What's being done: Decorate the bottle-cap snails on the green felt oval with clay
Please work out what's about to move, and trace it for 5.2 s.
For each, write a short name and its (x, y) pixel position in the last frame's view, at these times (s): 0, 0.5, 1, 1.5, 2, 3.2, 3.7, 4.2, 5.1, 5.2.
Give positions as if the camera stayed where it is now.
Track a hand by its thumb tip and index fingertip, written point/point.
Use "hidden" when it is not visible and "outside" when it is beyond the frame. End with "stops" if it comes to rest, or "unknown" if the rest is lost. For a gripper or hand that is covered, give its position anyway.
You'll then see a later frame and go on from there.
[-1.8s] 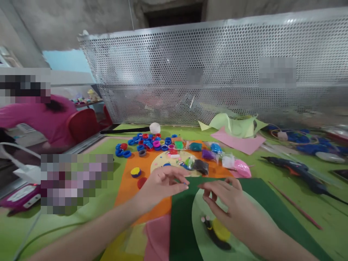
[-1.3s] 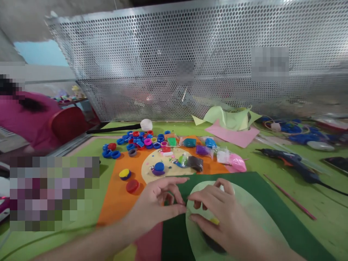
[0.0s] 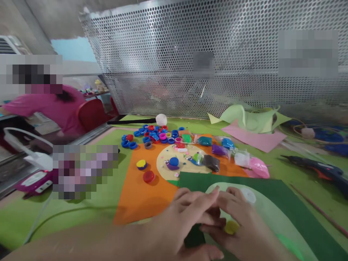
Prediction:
left hand: (219, 254)/(222, 186) (210, 228)/(215, 181) (213, 257)/(241, 224) (211, 247)/(222, 194) (207, 246)/(226, 205) (219, 215)/(204, 184) (219, 216)/(206, 184) (217, 213)/(206, 183) (216, 218)/(204, 181) (217, 218)/(204, 181)
right hand: (209, 219)/(205, 213) (214, 217)/(209, 210) (212, 222)/(207, 224) (211, 221)/(205, 213) (209, 227)/(204, 225) (215, 223)/(208, 207) (215, 220)/(211, 213) (219, 217)/(213, 216) (223, 213)/(212, 214) (222, 214)/(211, 213)

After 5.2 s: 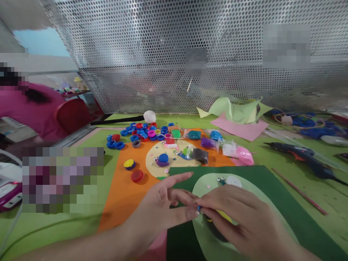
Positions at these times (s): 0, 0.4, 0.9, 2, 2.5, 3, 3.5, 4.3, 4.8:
small blue decorative bead: (198, 209) (199, 209) (199, 211) hidden hidden hidden (203, 216) (200, 211) (200, 206)
left hand: (202, 211)/(192, 175) (200, 204)/(192, 175) (198, 207)/(193, 178) (203, 215)/(192, 177) (200, 210)/(193, 176) (202, 212)/(193, 176) (201, 209)/(194, 178) (202, 210)/(191, 172) (200, 205)/(192, 174)
right hand: (208, 206)/(197, 206) (209, 207)/(199, 208) (205, 209)/(198, 207) (205, 212)/(196, 213) (208, 209)/(198, 213) (212, 210)/(200, 216) (212, 208)/(201, 217) (211, 209)/(199, 207) (212, 193)/(203, 191)

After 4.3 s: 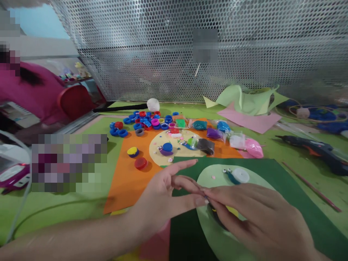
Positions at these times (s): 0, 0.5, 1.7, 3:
small blue decorative bead: (207, 200) (206, 195) (209, 207) hidden
left hand: (209, 200)/(197, 161) (207, 195)/(198, 164) (209, 210)/(201, 171) (213, 215)/(202, 170)
right hand: (219, 199)/(206, 197) (221, 183)/(211, 181) (219, 204)/(208, 204) (225, 200)/(212, 198)

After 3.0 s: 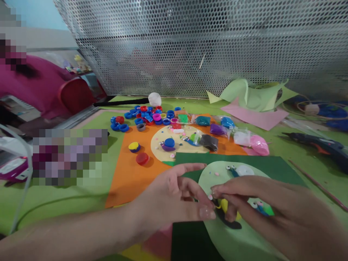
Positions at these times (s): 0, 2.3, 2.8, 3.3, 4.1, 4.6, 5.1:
small blue decorative bead: hidden hidden hidden hidden (228, 172) (232, 176) (237, 181)
left hand: (219, 214)/(206, 166) (212, 144)/(238, 133) (216, 144)/(239, 132) (239, 146)/(220, 117) (230, 172)/(212, 151) (230, 174)/(213, 152) (240, 184)/(217, 150)

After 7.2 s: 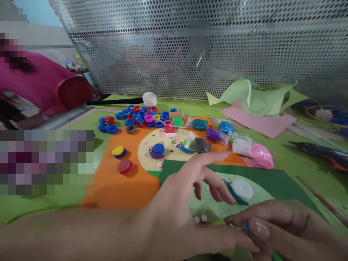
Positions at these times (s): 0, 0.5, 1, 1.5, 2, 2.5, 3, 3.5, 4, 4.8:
small blue decorative bead: hidden (241, 218) (238, 205) hidden hidden hidden hidden hidden hidden hidden
left hand: (251, 246)/(226, 156) (237, 225)/(248, 150) (237, 211)/(264, 210) (236, 185)/(263, 159) (231, 180)/(246, 161) (240, 185)/(246, 165) (239, 185)/(244, 161) (236, 190)/(249, 165) (236, 195)/(261, 168) (237, 200)/(260, 170)

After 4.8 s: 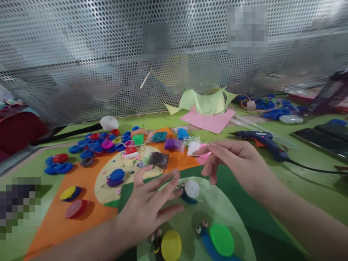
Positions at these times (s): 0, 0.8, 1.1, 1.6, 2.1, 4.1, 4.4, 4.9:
left hand: (182, 207)/(185, 177) (164, 198)/(178, 170) (165, 207)/(181, 177) (164, 203)/(178, 174) (167, 210)/(179, 177) (123, 191)/(132, 166) (113, 218)/(130, 198) (117, 246)/(137, 223)
right hand: (203, 143)/(194, 152) (201, 146)/(197, 159) (198, 147)/(194, 159) (197, 148)/(193, 161) (194, 151)/(191, 164) unknown

